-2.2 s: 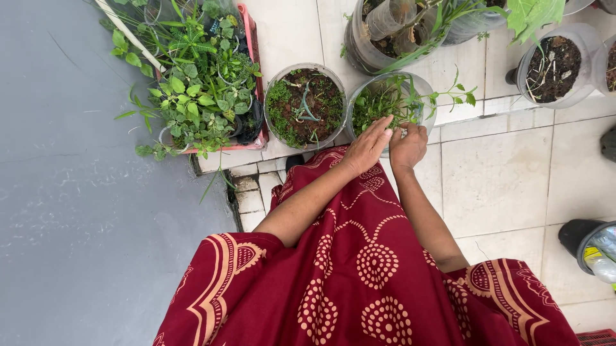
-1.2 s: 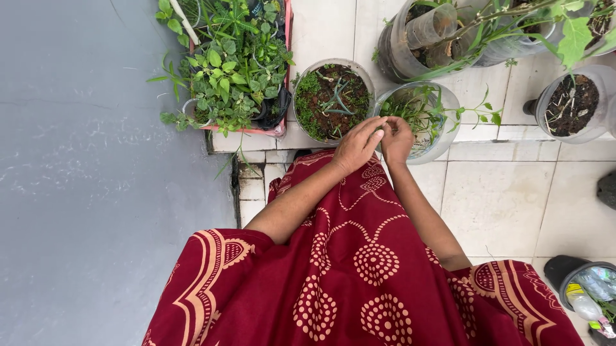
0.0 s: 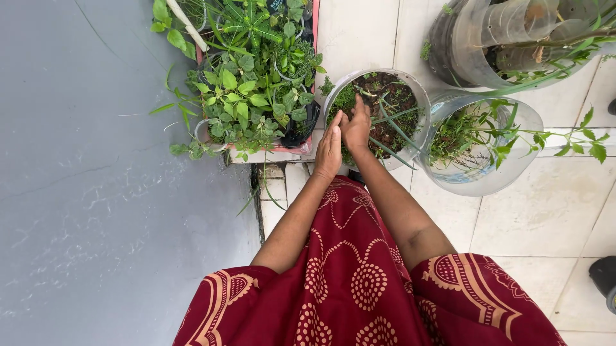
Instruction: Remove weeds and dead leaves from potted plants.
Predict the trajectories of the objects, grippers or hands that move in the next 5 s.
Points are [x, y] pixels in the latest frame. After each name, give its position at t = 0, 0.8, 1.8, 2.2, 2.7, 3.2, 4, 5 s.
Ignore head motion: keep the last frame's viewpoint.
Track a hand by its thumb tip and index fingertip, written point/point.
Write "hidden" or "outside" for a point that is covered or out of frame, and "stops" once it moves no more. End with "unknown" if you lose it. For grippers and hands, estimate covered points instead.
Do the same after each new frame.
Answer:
bushy green weed clump: [345, 98] [345, 100] [350, 111] [346, 112] [346, 112] [350, 114] [379, 114] [571, 160]
left hand: [335, 126]/[339, 111] [332, 125]/[335, 108] [337, 130]/[340, 115] [335, 130]/[339, 115] [334, 130]/[340, 115] [340, 129]/[341, 113] [344, 142]/[352, 116] [518, 202]/[540, 157]
right hand: [343, 115]/[359, 92] [340, 104]/[347, 91] [354, 117]/[358, 111] [352, 119]/[354, 113] [349, 119]/[353, 116] [353, 120]/[356, 120] [379, 120]/[385, 126] [569, 153]/[563, 161]

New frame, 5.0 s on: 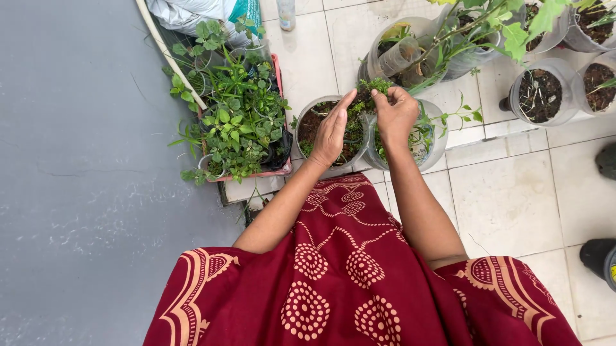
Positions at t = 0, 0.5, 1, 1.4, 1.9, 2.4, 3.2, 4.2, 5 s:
bushy green weed clump: [372, 89] [406, 117] [418, 131] [413, 136] [407, 136] [398, 139] [379, 149] stops
small green weed tuft with soil: hidden hidden hidden hidden hidden [304, 167] [304, 167] [304, 167] [291, 156]
left hand: [342, 109]/[353, 90] [396, 140]/[403, 124] [421, 149]/[422, 134] [423, 151]/[420, 138] [420, 149]/[414, 136] [404, 157]/[401, 143] [332, 165]/[337, 154] [283, 155]/[283, 145] [282, 150]/[277, 140]
right hand: [375, 89]/[379, 97] [418, 125]/[422, 132] [428, 142]/[432, 146] [423, 147]/[427, 149] [418, 146]/[420, 140] [405, 151]/[406, 147] [339, 169]/[339, 165] [300, 162]/[300, 158] [287, 157]/[277, 143]

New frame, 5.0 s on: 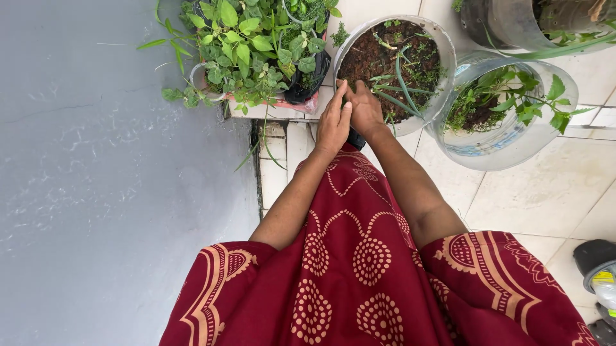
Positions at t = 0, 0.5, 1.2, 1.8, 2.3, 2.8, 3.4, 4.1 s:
small green weed tuft with soil: [348, 96] hidden hidden hidden [351, 106] [403, 120] [521, 147] [504, 140]
left hand: [349, 102]/[343, 81] [344, 100]/[341, 82] [340, 100]/[341, 82] [341, 102]/[342, 84] [344, 106]/[347, 88] [399, 131]/[406, 117] [523, 173]/[540, 147] [523, 171]/[531, 145]
right hand: [348, 105]/[338, 80] [346, 99]/[347, 92] [343, 105]/[344, 82] [346, 102]/[349, 96] [359, 111]/[357, 102] [406, 126]/[411, 118] [536, 150]/[543, 148] [525, 152]/[535, 143]

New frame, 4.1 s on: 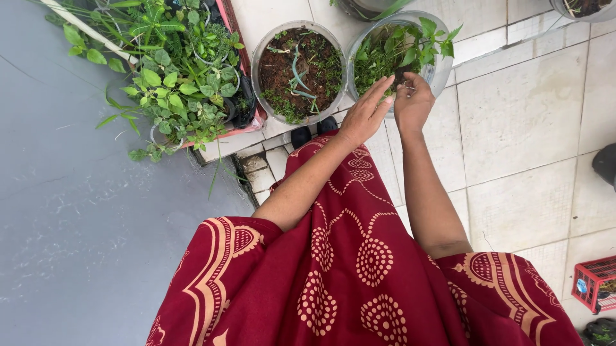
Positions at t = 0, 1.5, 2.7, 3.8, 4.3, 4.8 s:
tiny weed sprigs: [293, 111] [264, 103] [265, 101] [272, 110] [269, 105] [274, 110]
left hand: [391, 98]/[392, 75] [242, 103]/[251, 91] [248, 104]/[254, 93] stops
right hand: [401, 85]/[406, 74] [275, 115]/[284, 111] [277, 112]/[286, 107] [287, 105]/[293, 102] [280, 114]/[288, 108] [284, 119]/[293, 110]

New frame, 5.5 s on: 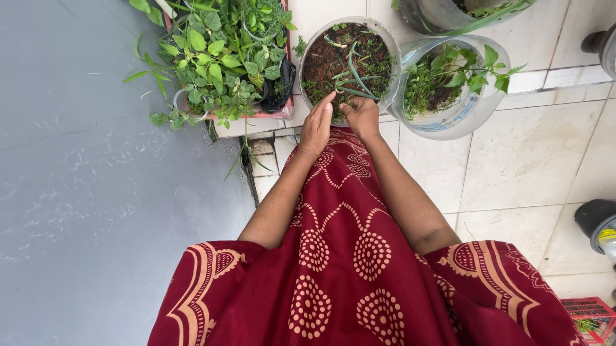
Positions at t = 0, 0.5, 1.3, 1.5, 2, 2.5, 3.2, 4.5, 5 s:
tiny weed sprigs: [345, 106] [394, 105] [461, 104] [463, 100] hidden hidden hidden hidden hidden
pinch of weeds with dark roots: hidden hidden hidden hidden [369, 70] [369, 70] [359, 64] [355, 64] hidden
left hand: [328, 103]/[333, 92] [389, 110]/[393, 95] [465, 118]/[465, 92] [465, 114]/[461, 88] [448, 108]/[442, 84] [366, 95]/[364, 80] [343, 85]/[343, 72] [340, 82]/[335, 66] [339, 82]/[335, 65]
right hand: [341, 104]/[344, 109] [390, 104]/[391, 107] [455, 98]/[464, 98] [454, 106]/[471, 93] [449, 95]/[459, 86] [370, 90]/[372, 80] [360, 78]/[367, 72] [364, 62]/[371, 56] [362, 65]/[369, 61]

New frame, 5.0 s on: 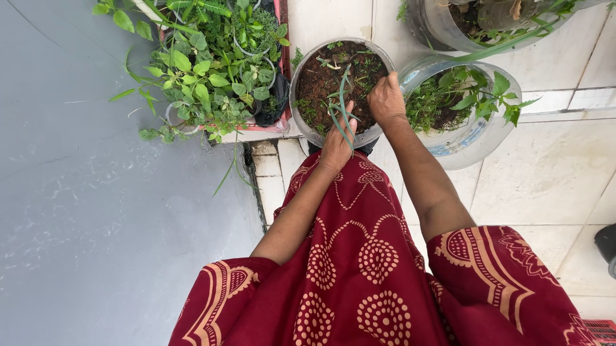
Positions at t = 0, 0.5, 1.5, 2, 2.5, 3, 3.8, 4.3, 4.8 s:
pinch of weeds with dark roots: hidden hidden [377, 115] [385, 127] [400, 126] [444, 137] [476, 137] [463, 136] hidden
left hand: [354, 120]/[350, 101] [357, 120]/[353, 101] [359, 128]/[356, 108] [367, 141]/[368, 120] [392, 157]/[392, 129] [440, 171]/[443, 141] [463, 174]/[464, 142] [435, 176]/[434, 146] [373, 168]/[371, 145]
right hand: [378, 95]/[386, 89] [378, 94]/[386, 90] [379, 121]/[378, 124] [383, 136]/[385, 137] [406, 145]/[407, 143] [450, 152]/[451, 150] [473, 159]/[486, 156] [467, 155]/[473, 148] [424, 154]/[424, 148]

